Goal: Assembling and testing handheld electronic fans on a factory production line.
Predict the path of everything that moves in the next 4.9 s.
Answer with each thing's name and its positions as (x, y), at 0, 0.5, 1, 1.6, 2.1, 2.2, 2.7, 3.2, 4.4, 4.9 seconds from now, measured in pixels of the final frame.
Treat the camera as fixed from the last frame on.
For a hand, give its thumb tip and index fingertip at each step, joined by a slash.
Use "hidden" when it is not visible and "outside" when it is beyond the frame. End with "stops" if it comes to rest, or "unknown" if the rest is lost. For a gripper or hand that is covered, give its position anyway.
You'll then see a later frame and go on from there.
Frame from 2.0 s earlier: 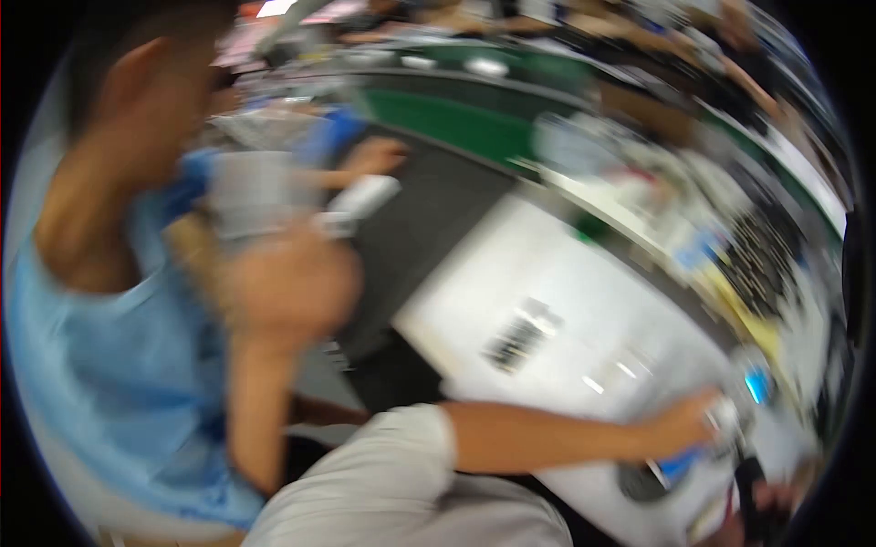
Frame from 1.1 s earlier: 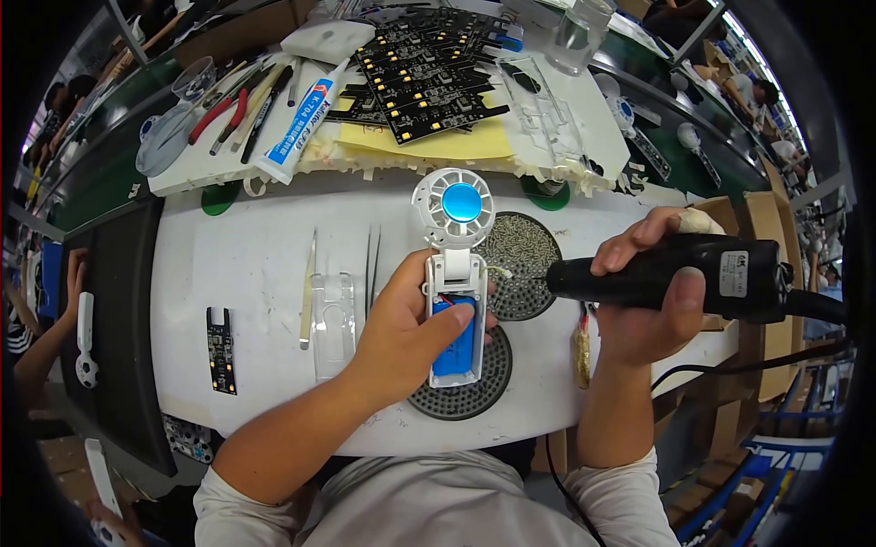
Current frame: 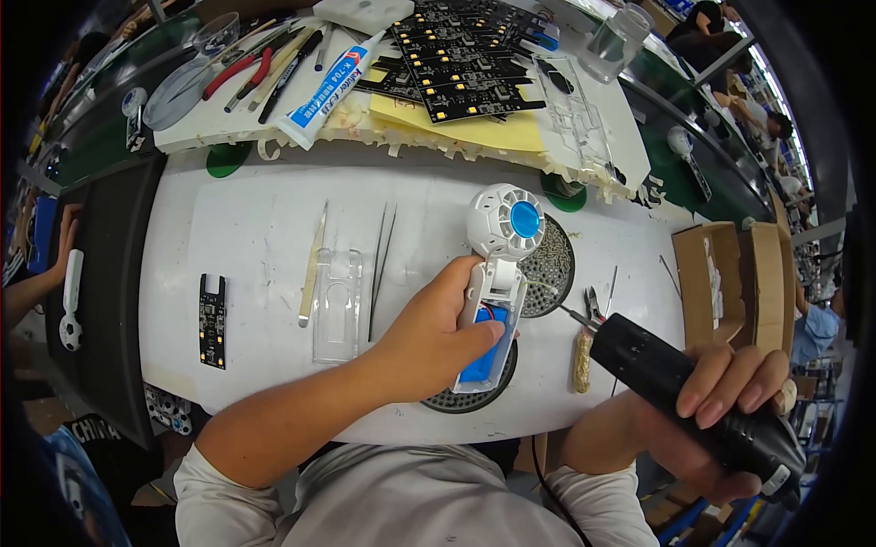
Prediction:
white handheld fan with blue hub: (497, 284) (508, 293) (518, 293) (520, 295) (526, 292) (526, 294) (518, 283) (525, 258) (486, 265) (493, 267)
black electric screwdriver: (691, 399) (670, 395) (680, 396) (695, 357) (698, 352) (691, 368) (651, 416) hidden (672, 291) (669, 288)
left hand: (491, 326)/(499, 270) (502, 340)/(506, 281) (498, 341)/(510, 277) (503, 347)/(512, 283) (498, 351)/(516, 282) (504, 350)/(520, 281) (503, 332)/(505, 276) (516, 312)/(516, 264) (477, 313)/(492, 250) (482, 316)/(498, 252)
right hand: (717, 517)/(768, 397) (684, 520)/(749, 386) (720, 504)/(756, 382) (786, 404)/(768, 319) (782, 408)/(767, 308) (768, 439)/(767, 325) (665, 523)/(721, 403) unknown

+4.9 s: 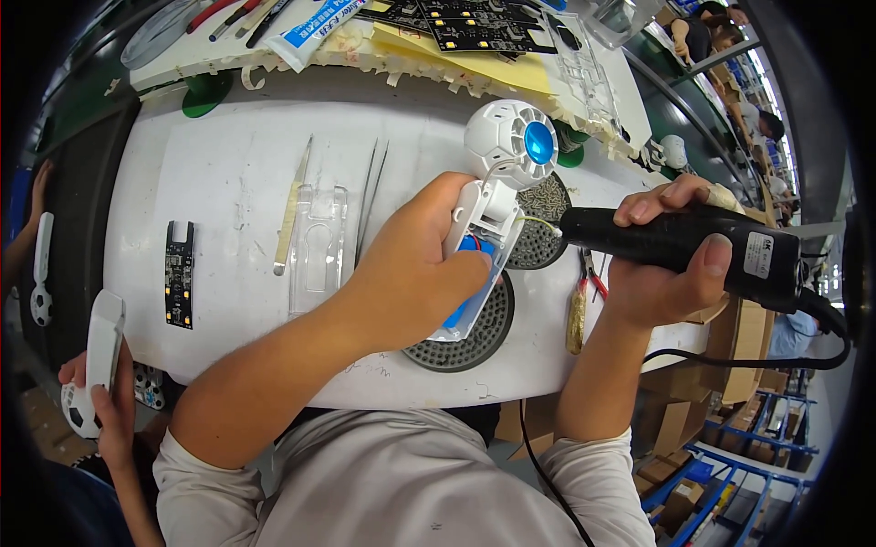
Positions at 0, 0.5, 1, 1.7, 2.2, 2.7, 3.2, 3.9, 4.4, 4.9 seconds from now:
white handheld fan with blue hub: (493, 212) (512, 255) (518, 266) (521, 268) (541, 252) (533, 212) (618, 345) (321, 322) (261, 326) (257, 332)
black electric screwdriver: (680, 246) (707, 372) (681, 384) (668, 387) (630, 345) (721, 279) (683, 275) (650, 287) stops
black notched circuit board: (179, 276) (179, 276) (179, 276) (179, 276) (179, 276) (179, 276) (179, 276) (179, 276) (179, 276) (194, 260)
left hand: (480, 264)/(497, 197) (491, 294)/(509, 246) (498, 308)/(521, 266) (500, 312)/(509, 270) (517, 311)/(511, 271) (523, 271)/(517, 226) (529, 373)/(538, 330) (333, 352)/(326, 316) (230, 324)/(204, 305) (213, 292)/(179, 261)
right hand: (728, 254)/(688, 183) (743, 487)/(782, 376) (715, 501)/(745, 379) (676, 510)/(742, 377) (736, 470)/(727, 349) (784, 325)/(765, 268) (702, 290)/(691, 269) (647, 334)/(644, 321) (291, 379)/(267, 358) (267, 349)/(252, 317)

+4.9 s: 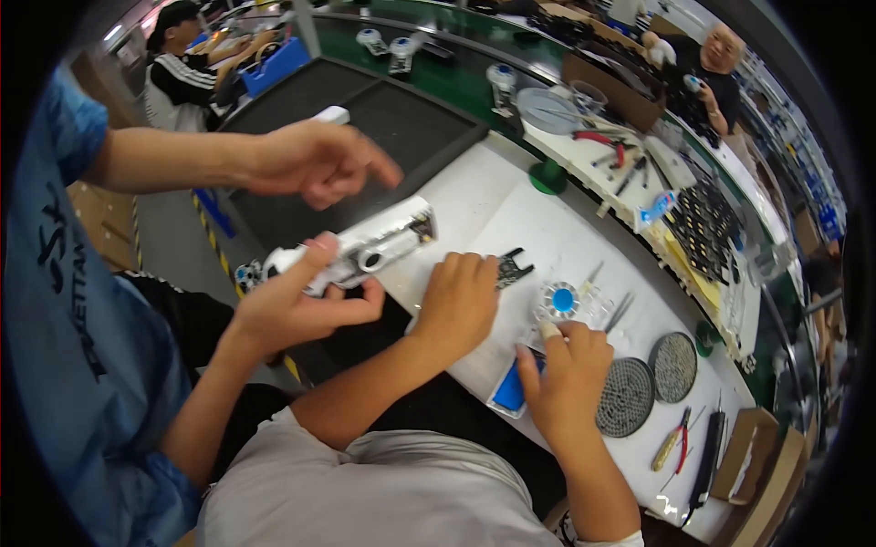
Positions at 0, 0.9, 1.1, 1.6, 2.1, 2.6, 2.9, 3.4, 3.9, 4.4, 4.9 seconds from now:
white handheld fan with blue hub: (538, 342) (532, 337) (530, 334) (534, 332) (537, 334) (542, 331) (540, 333) (535, 338) (535, 336) (522, 334) (537, 339)
black notched circuit board: (504, 272) (498, 315) (491, 319) (488, 327) (497, 327) (504, 330) (510, 330) (502, 332) (507, 333) (496, 325) (516, 339)
left hand: (494, 300)/(492, 264) (482, 327)/(504, 296) (474, 334)/(497, 298) (470, 342)/(502, 312) (473, 347)/(503, 314) (479, 350)/(515, 315) (481, 353)/(516, 317) (480, 359)/(509, 316) (494, 350)/(518, 311) (489, 350)/(508, 304) (494, 364)/(518, 323)
right hand: (531, 356)/(547, 332) (524, 332)/(528, 323) (523, 333)/(527, 324) (524, 337)/(532, 330) (526, 338)/(534, 327) (531, 340)/(536, 332) (531, 340)/(537, 333) (529, 341)/(535, 337) (543, 338)/(546, 320) (541, 346)/(543, 334) (534, 351)/(542, 339)

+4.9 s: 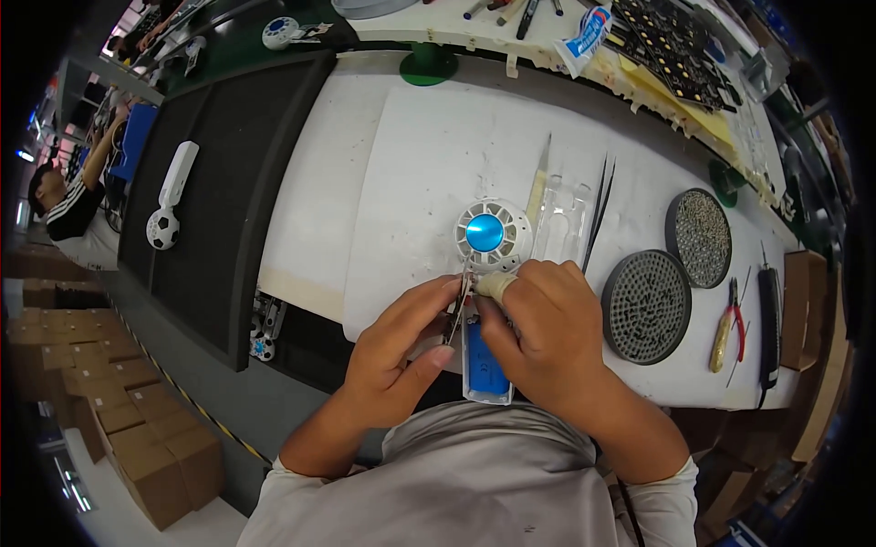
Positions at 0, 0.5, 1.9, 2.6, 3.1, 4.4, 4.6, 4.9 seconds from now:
white handheld fan with blue hub: (490, 291) (491, 289) (480, 291) (481, 292) (496, 290) (580, 401) (585, 395) (595, 397)
black notched circuit board: (457, 309) (455, 314) (448, 313) (450, 324) (472, 338) (581, 477) (589, 462) (602, 469)
left hand: (446, 349)/(452, 284) (443, 350)/(457, 289) (434, 358)/(446, 295) (442, 365)/(451, 304) (470, 371)/(453, 293) (560, 442)/(592, 386) (567, 441)/(597, 379) (564, 447)/(601, 384)
right hand: (495, 306)/(494, 292) (496, 309)/(493, 294) (489, 336)/(492, 318) (485, 327)/(497, 333) (499, 357)/(514, 353) (598, 479)/(583, 468) (605, 462)/(584, 452) (619, 457)/(595, 450)

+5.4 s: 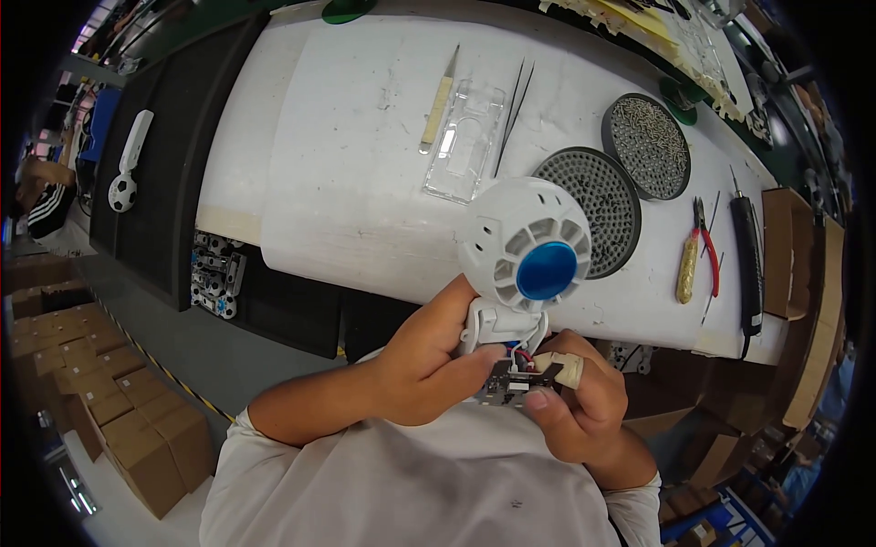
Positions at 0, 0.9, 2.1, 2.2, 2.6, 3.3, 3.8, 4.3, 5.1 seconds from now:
white handheld fan with blue hub: (512, 298) (517, 320) (476, 282) (448, 266) (593, 288) (633, 368) (603, 274) (578, 272) (528, 274)
black notched circuit board: (515, 384) (504, 390) (494, 327) (467, 323) (560, 343) (591, 410) (567, 350) (561, 336) (519, 312)
left hand: (492, 360)/(520, 281) (480, 406)/(522, 306) (496, 322)/(488, 248) (476, 314)/(480, 239) (582, 320)/(601, 300) (643, 400)/(663, 336) (596, 320)/(617, 276) (562, 311)/(578, 275) (517, 347)/(528, 289)
right hand: (522, 394)/(531, 370) (509, 393)/(519, 363) (497, 361)/(511, 363) (489, 344)/(512, 344) (547, 380)/(546, 363) (554, 437)/(561, 393) (573, 384)/(582, 351) (586, 318)/(592, 253) (551, 345)/(565, 309)

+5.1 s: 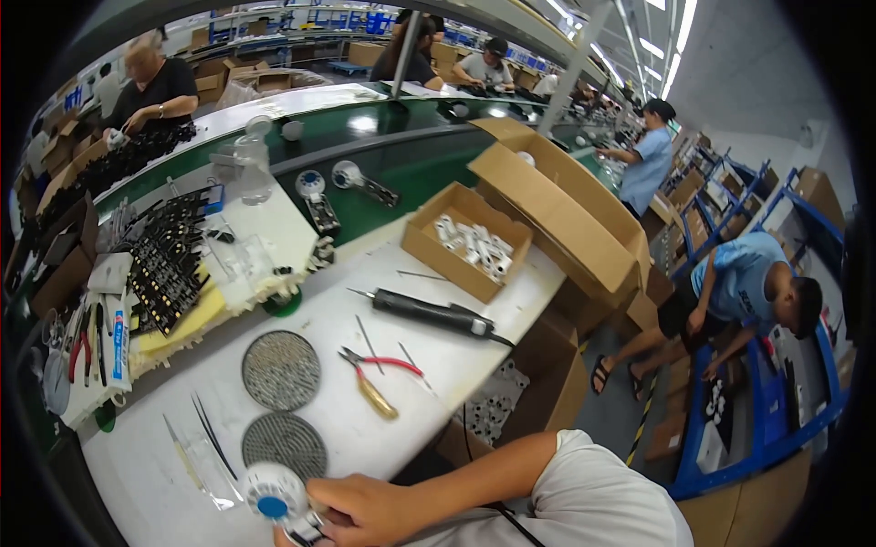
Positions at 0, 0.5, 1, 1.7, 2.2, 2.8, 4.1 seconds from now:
white handheld fan with blue hub: (292, 511) (259, 497) (357, 489) (351, 418) (349, 374) (378, 546) (324, 541)
black notched circuit board: (309, 529) (348, 528) (389, 523) hidden hidden (420, 543) outside
left hand: (330, 543)/(313, 509) (297, 515)/(260, 491) (374, 546)/(346, 542) outside outside outside outside/(321, 544)
right hand: (334, 531)/(323, 509) (300, 521)/(290, 505) (375, 527)/(370, 518) (299, 339)/(301, 350) (326, 393)/(321, 403) (394, 541)/(366, 534) (365, 540)/(324, 531)

